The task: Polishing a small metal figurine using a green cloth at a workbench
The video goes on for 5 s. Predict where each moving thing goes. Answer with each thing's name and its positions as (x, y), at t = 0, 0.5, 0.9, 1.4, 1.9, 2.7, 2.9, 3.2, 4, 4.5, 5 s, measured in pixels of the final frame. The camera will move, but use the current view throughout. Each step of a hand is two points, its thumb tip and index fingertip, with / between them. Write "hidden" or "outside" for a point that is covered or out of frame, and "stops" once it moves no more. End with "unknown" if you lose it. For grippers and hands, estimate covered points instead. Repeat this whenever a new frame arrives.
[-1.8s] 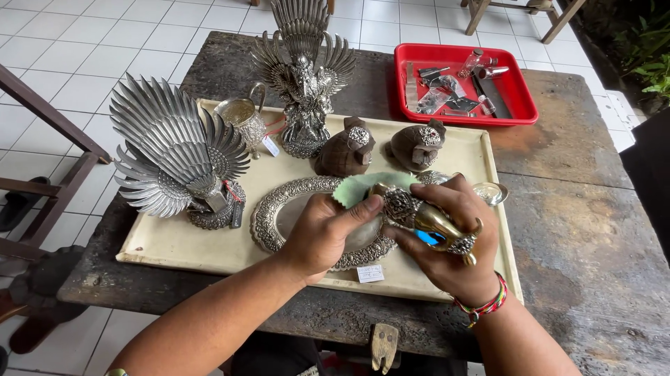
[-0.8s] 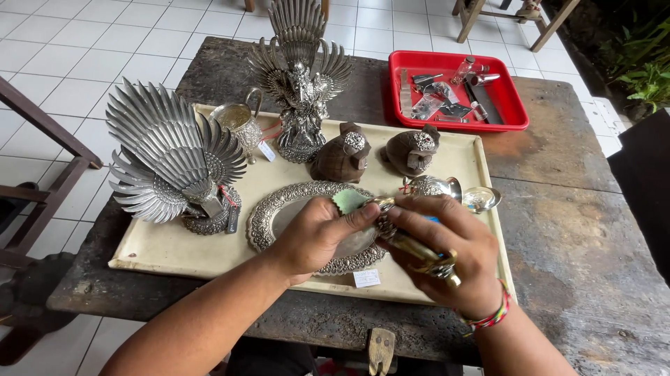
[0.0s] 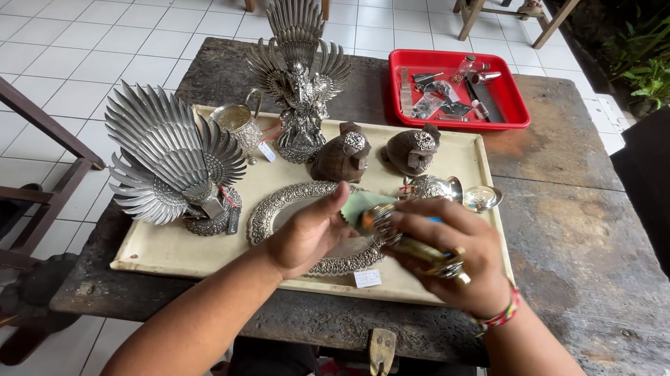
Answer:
small gold and silver animal figurine: (414, 242) (397, 244) (409, 236) (412, 228) (398, 233) (417, 231) (394, 241) (408, 233) (419, 232) (426, 230) (440, 236)
green polishing cloth: (362, 206) (359, 206) (355, 205) (354, 209) (354, 203) (373, 203) (361, 210) (357, 213) (367, 210) (369, 213) (375, 226)
left hand: (346, 192)/(368, 227) (343, 187)/(351, 225) (337, 186)/(374, 215) (329, 180)/(366, 218) (341, 178)/(380, 178) (359, 201)/(383, 217) (355, 187)/(366, 224) (353, 188)/(386, 214) (362, 223)/(380, 231) (358, 225)/(368, 239) (356, 233)/(350, 244)
right hand: (390, 254)/(394, 219) (377, 258)/(375, 227) (388, 249)/(393, 216) (387, 243)/(397, 207) (376, 247)/(381, 212) (389, 243)/(401, 210) (369, 254)/(371, 223) (388, 245)/(393, 213) (393, 252)/(399, 211) (398, 252)/(408, 212) (411, 262)/(423, 222)

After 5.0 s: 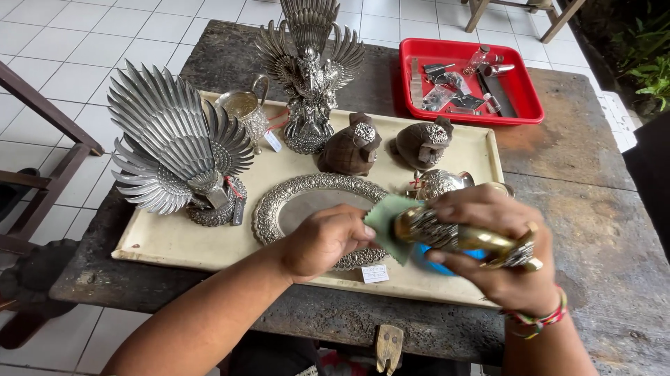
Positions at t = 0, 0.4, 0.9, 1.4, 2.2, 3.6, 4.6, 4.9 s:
small gold and silver animal figurine: (461, 236) (458, 250) (462, 241) (460, 252) (452, 226) (432, 221) (426, 244) (443, 236)
green polishing cloth: (388, 222) (393, 223) (389, 229) (392, 230) (394, 216) (379, 215) (370, 223) (379, 224)
left hand: (369, 230)/(362, 241) (382, 250)/(374, 251) (376, 233)/(363, 255) (380, 255)/(376, 255) (381, 240)/(379, 241) (371, 244)/(365, 240) (362, 244)/(358, 246) (364, 247)/(345, 256)
right hand: (429, 262)/(444, 221) (429, 273)/(434, 232) (434, 266)/(445, 227) (428, 277)/(435, 239) (424, 253)/(435, 210) (398, 243)/(408, 205) (387, 263)/(394, 224) (403, 253)/(415, 218)

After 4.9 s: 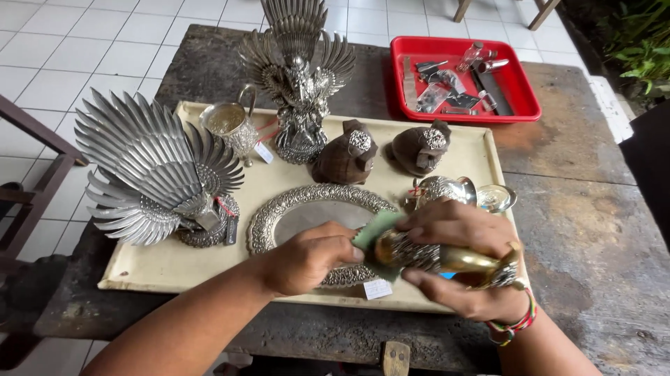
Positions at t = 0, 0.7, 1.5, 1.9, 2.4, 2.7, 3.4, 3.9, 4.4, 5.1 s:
small gold and silver animal figurine: (445, 258) (428, 276) (452, 269) (443, 275) (434, 260) (433, 260) (447, 198) (443, 201) (393, 204) (398, 223)
green polishing cloth: (375, 236) (363, 241) (362, 247) (366, 243) (361, 233) (363, 229) (368, 215) (365, 209) (334, 199) (360, 192)
left hand: (360, 261)/(341, 272) (360, 273)/(361, 273) (337, 262)/(310, 274) (356, 265)/(351, 273) (343, 237)/(311, 245) (352, 255)/(357, 240) (347, 218)/(345, 241) (351, 208)/(359, 229) (355, 218)/(358, 213) (364, 248)/(377, 211)
right hand: (403, 277)/(413, 240) (385, 294)/(392, 254) (407, 288)/(419, 247) (399, 299)/(406, 255) (390, 275)/(405, 240) (388, 273)/(403, 239) (463, 185)/(423, 166) (463, 203)/(434, 160) (401, 234)/(396, 175) (412, 220)/(386, 190)

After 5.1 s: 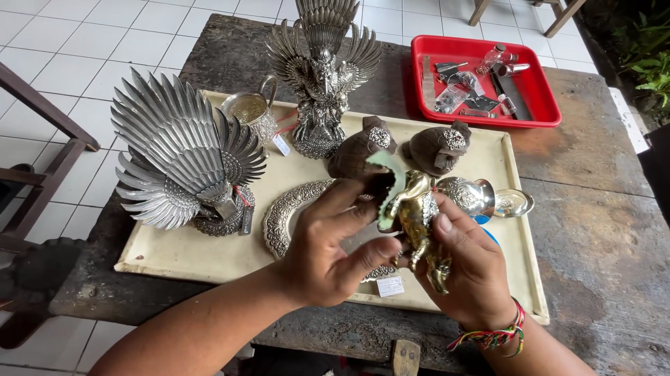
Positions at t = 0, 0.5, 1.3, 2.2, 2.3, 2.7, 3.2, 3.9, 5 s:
small gold and silver animal figurine: (421, 222) (424, 231) (421, 241) (422, 247) (420, 246) (421, 247) (421, 251) (419, 267) (432, 260)
green polishing cloth: (390, 188) (381, 202) (380, 216) (386, 240) (383, 236) (386, 239) (386, 243) (381, 243) (408, 260)
left hand: (395, 244)/(404, 209) (379, 247)/(386, 222) (382, 248)/(380, 237) (387, 258)/(375, 262) (389, 256)/(373, 257) (390, 258)/(373, 259) (391, 265)/(376, 267) (405, 293)/(371, 280) (391, 266)/(400, 259)
right hand: (436, 220)/(410, 189) (450, 227)/(404, 213) (442, 237)/(401, 216) (438, 231)/(400, 229) (435, 231)/(401, 224) (438, 235)/(405, 226) (439, 240)/(407, 227) (432, 261)/(411, 252) (436, 242)/(411, 236)

